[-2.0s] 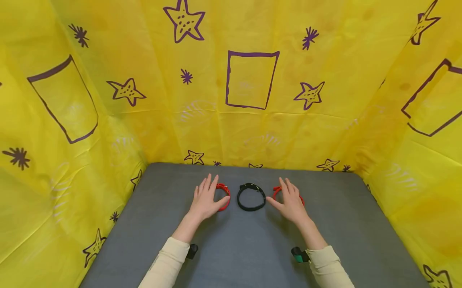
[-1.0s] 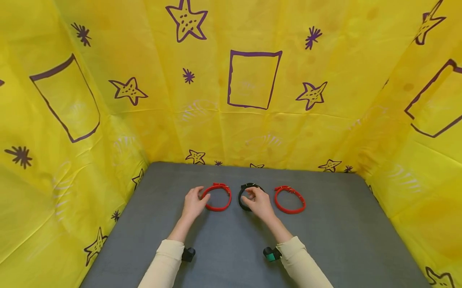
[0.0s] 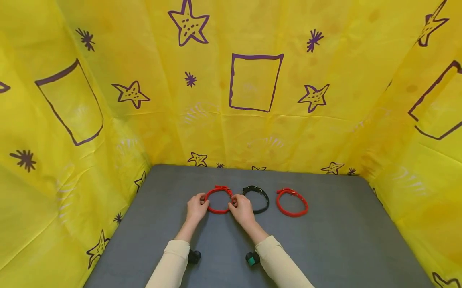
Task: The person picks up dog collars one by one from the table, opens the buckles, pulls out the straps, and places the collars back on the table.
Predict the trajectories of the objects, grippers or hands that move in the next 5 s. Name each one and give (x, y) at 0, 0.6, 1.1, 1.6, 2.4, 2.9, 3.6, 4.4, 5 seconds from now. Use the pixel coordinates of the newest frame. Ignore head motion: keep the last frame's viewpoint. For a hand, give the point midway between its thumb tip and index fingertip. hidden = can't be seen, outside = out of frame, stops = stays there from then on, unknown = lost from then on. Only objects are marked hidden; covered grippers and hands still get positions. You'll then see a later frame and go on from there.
red dog collar: (219, 200) (219, 200) (225, 196) (234, 195) (249, 200) (253, 205) (254, 213) (253, 217) (253, 218)
left hand: (203, 199) (203, 201) (208, 197) (218, 199) (233, 204) (235, 209) (237, 213) (249, 211) (251, 213)
right hand: (227, 203) (227, 204) (234, 200) (244, 199) (263, 205) (267, 200) (262, 205) (259, 211) (258, 213)

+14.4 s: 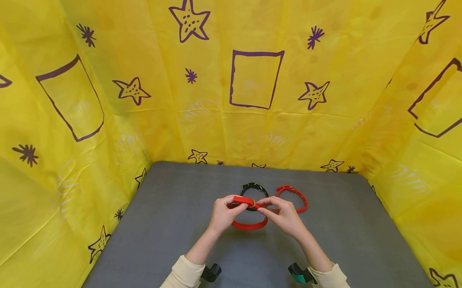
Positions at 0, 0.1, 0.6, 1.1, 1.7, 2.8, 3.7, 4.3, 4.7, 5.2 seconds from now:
red dog collar: (250, 214) (250, 214) (250, 214) (250, 215) (251, 217) (253, 220) (254, 224) (254, 230) (252, 238) (254, 239)
left hand: (245, 204) (245, 204) (244, 204) (242, 202) (244, 204) (245, 209) (243, 212) (233, 209) (220, 210) (209, 214)
right hand: (256, 210) (256, 210) (258, 210) (260, 210) (253, 208) (257, 210) (259, 212) (268, 211) (282, 213) (296, 221)

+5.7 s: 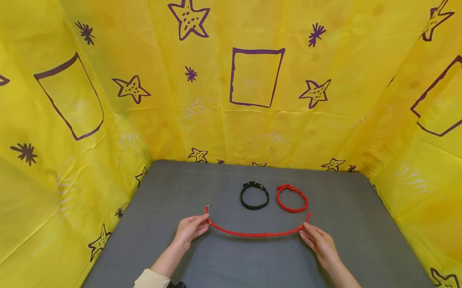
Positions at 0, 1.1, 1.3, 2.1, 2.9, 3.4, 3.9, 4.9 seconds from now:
left hand: (205, 218) (205, 224) (206, 224) (206, 224) (206, 223) (205, 218) (212, 209) (234, 201)
right hand: (303, 226) (300, 231) (300, 231) (300, 231) (300, 230) (302, 223) (296, 212) (273, 201)

